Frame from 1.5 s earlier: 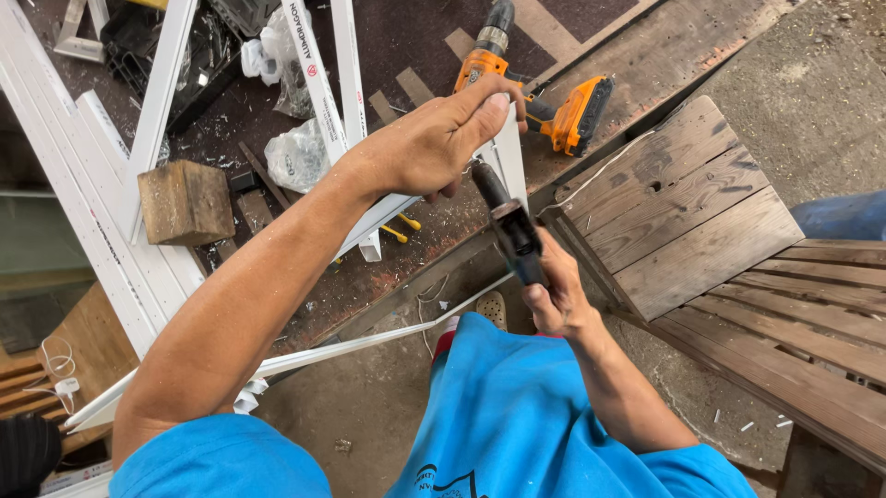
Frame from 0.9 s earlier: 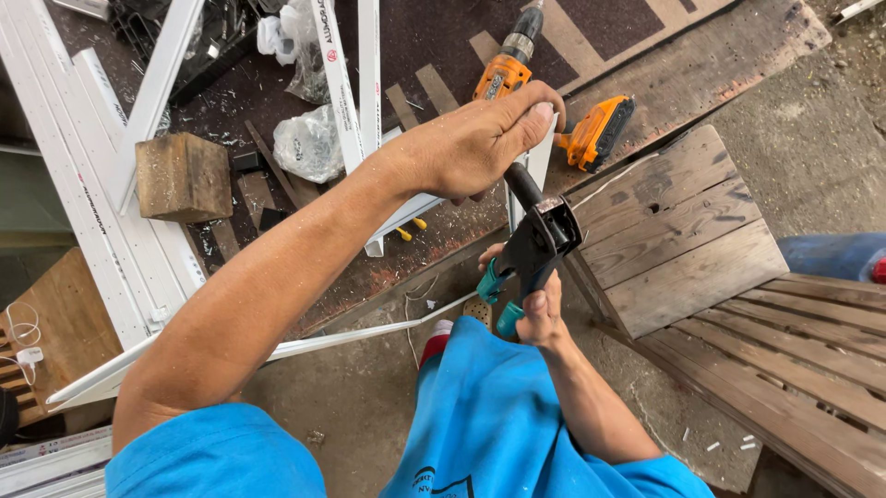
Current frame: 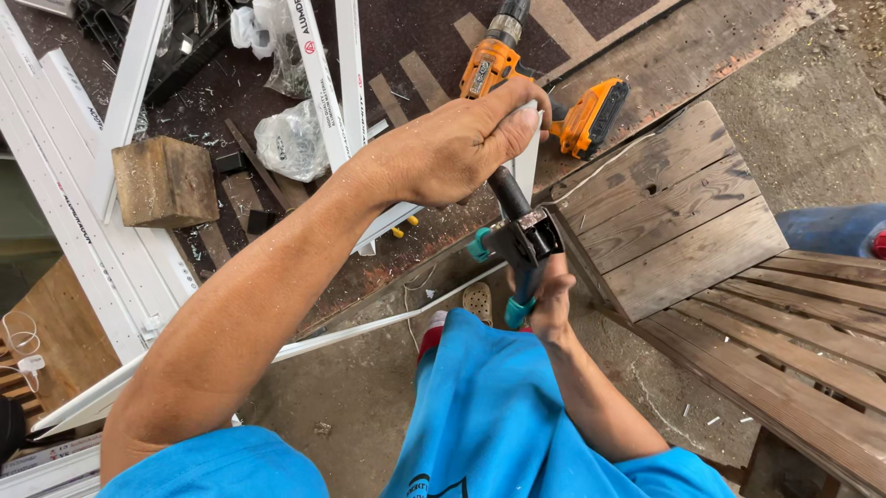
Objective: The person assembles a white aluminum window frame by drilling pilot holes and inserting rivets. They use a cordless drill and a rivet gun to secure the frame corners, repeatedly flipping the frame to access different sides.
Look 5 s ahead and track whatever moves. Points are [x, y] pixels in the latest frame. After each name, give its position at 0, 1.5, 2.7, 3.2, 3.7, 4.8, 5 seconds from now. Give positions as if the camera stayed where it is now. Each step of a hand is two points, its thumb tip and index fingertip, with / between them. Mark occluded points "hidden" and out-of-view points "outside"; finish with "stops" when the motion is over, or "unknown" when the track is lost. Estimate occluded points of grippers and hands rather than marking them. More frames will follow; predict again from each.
black rivet gun with teal grips: [522, 242] [520, 244] [519, 245] [530, 248] [514, 245] [504, 259] [512, 249]
right hand: [567, 288]/[520, 244] [477, 300]/[481, 251] [475, 283]/[485, 246] [542, 357]/[546, 319] [468, 316]/[466, 263] [487, 330]/[480, 256] [463, 298]/[470, 247]

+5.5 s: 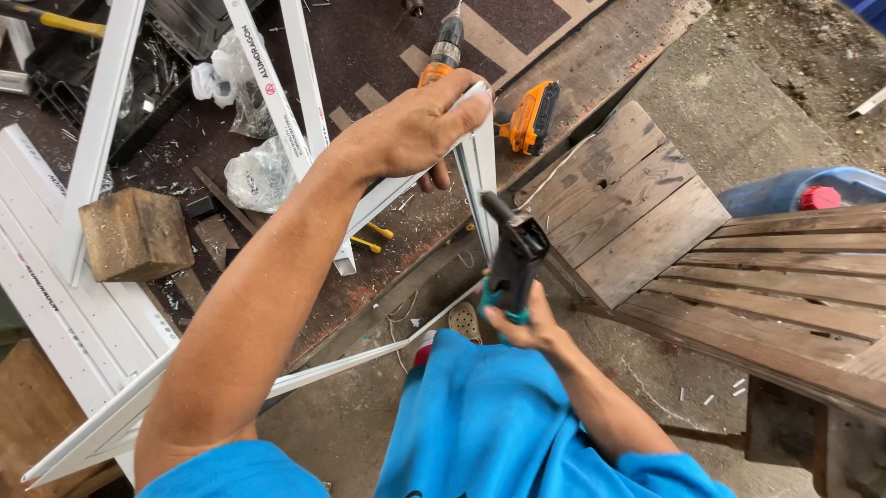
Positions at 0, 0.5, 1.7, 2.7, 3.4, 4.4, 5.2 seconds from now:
white aluminum window frame: [371, 205] [268, 277] [211, 305] [166, 323] [204, 303] [220, 300] [245, 278]
black rivet gun with teal grips: [514, 260] [595, 263] [460, 57] stops
orange cordless drill: [443, 75] [443, 75] [443, 75] [625, 222] [462, 390] [152, 197] [153, 201]
left hand: [487, 103]/[484, 99] [470, 164]/[448, 119] [35, 468]/[10, 466] [161, 375]/[152, 349] [162, 375]/[166, 343] [189, 366]/[184, 345] [189, 375]/[179, 356]
right hand: [488, 312]/[491, 276] [589, 305]/[600, 300] [490, 115]/[492, 90] [620, 216]/[643, 181] [458, 383]/[468, 328] [204, 203]/[141, 172] [302, 204]/[298, 176]

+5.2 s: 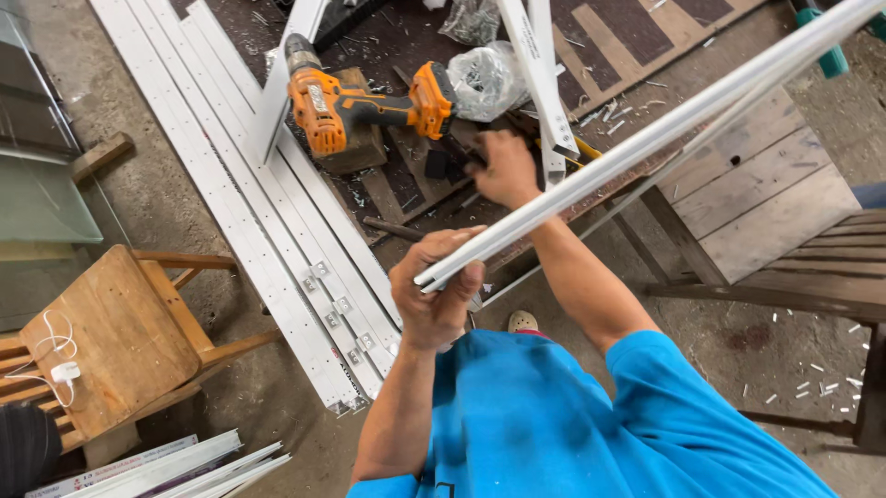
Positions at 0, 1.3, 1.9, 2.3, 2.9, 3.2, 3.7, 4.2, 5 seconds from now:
white aluminum window frame: [644, 145] [528, 225] [590, 170] [588, 166] [481, 273] [463, 298] [469, 261] [483, 255] [595, 118]
metal file with yellow and black handle: [450, 136] [604, 331] [593, 343] [578, 336] hidden hidden hidden hidden [563, 161]
slim white marker pen: hidden hidden [471, 341] [471, 341] [471, 341] [471, 341] [471, 341] [471, 341] [508, 203]
left hand: [479, 267]/[468, 246] [461, 279]/[444, 250] [457, 254]/[445, 234] [458, 250]/[446, 230] [457, 286]/[445, 278] [431, 271]/[415, 275] [457, 216]/[442, 210] [456, 147]/[440, 133] [507, 160]/[507, 144]
right hand: [470, 165]/[478, 136] [602, 301]/[573, 301] [578, 290]/[529, 285] [569, 288]/[522, 284] [487, 211]/[491, 201] [594, 267]/[591, 256] [466, 311]/[467, 314] [500, 381]/[498, 378] [502, 227]/[506, 217]

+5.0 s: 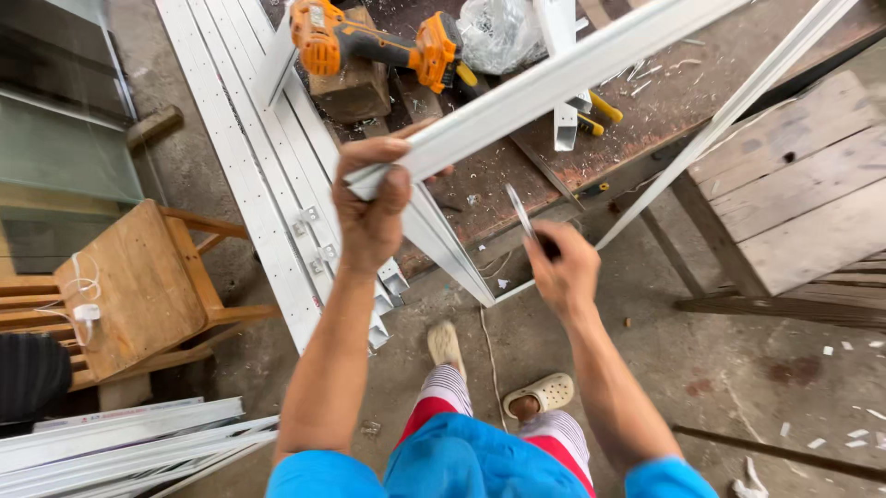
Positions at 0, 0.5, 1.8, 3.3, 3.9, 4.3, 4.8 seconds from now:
white aluminum window frame: [554, 80] [374, 142] [365, 143] [293, 181] [320, 163] [308, 175] [321, 170]
orange cordless drill: [363, 44] [337, 97] [690, 432] [526, 476] [542, 464] [542, 474] [528, 481]
slim white marker pen: [521, 213] hidden [517, 168] stops
left hand: [397, 180]/[400, 156] [333, 291]/[309, 270] [274, 201]/[299, 171] [205, 244]/[244, 216] [266, 225]/[269, 202] [250, 229]/[257, 211] [258, 226]/[263, 210]
right hand: [530, 242]/[536, 229] [322, 129]/[275, 61] [574, 476]/[595, 431] outside outside outside outside

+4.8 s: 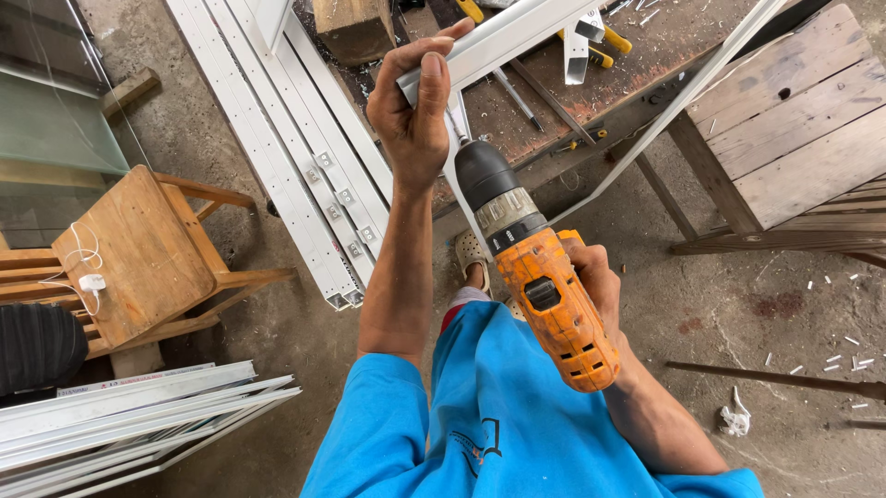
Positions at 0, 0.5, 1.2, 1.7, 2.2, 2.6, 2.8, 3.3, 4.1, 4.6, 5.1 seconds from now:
white aluminum window frame: [523, 28] [522, 29] [522, 30] [525, 29] [529, 29] [541, 24] [540, 17] outside outside outside outside
orange cordless drill: [543, 284] [543, 283] [541, 281] [541, 280] [539, 278] [559, 303] [610, 295] outside outside stops
left hand: [435, 65]/[446, 52] [437, 67]/[448, 53] [433, 70]/[446, 53] [436, 73]/[449, 56] [438, 71]/[451, 55] [444, 69]/[459, 57] [428, 79]/[436, 56] [512, 125]/[503, 82] [506, 133]/[484, 103] [574, 201]/[566, 180] [586, 226]/[586, 222]
right hand: [527, 303]/[554, 263] [528, 300]/[555, 265] [523, 303]/[554, 263] [528, 303]/[554, 263] [524, 293]/[554, 258] [535, 318]/[574, 280] [569, 309]/[601, 292] [687, 0]/outside [671, 36]/[664, 26] [605, 173]/[613, 154] outside

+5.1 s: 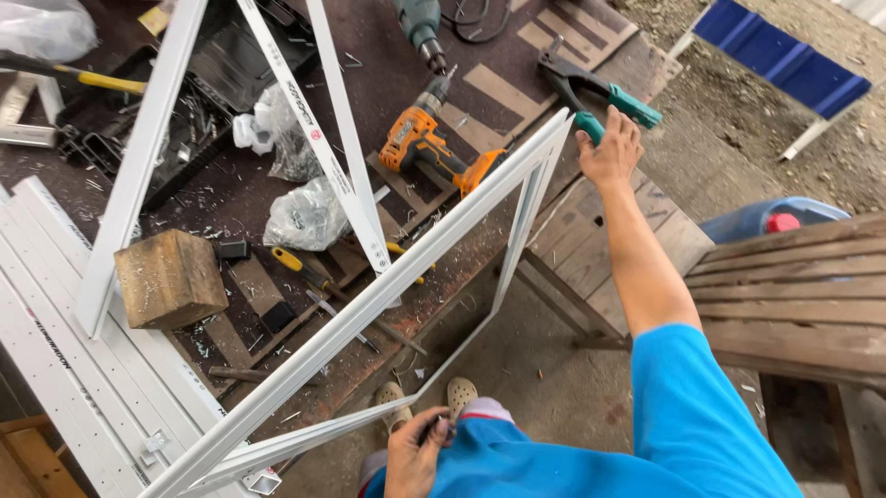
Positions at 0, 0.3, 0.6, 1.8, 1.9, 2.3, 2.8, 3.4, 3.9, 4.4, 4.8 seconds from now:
white aluminum window frame: [381, 293] [381, 293] [381, 293] [381, 293] [381, 293] [381, 293] [381, 293] [347, 307] [382, 301] [359, 308] [368, 308]
black rivet gun with teal grips: [588, 90] [581, 93] [653, 191] outside outside outside outside [316, 497] [336, 492] [345, 483] [353, 454]
small white rivet: hidden hidden hidden [394, 462] [359, 466] [271, 473] hidden hidden hidden hidden hidden
left hand: [445, 422]/[447, 412] [441, 422]/[437, 412] [447, 420]/[440, 398] outside/[370, 474] outside/[343, 462] outside/[244, 497] [218, 474]/[178, 424] [194, 465]/[205, 439] [218, 468]/[223, 444] [219, 468]/[208, 445] [211, 470]/[202, 447]
right hand: [582, 132]/[613, 107] [578, 127]/[593, 113] [651, 244]/[658, 225] outside/[472, 460] outside/[452, 467] outside outside/[322, 489] outside/[318, 474] outside/[327, 477] outside outside/[348, 462]

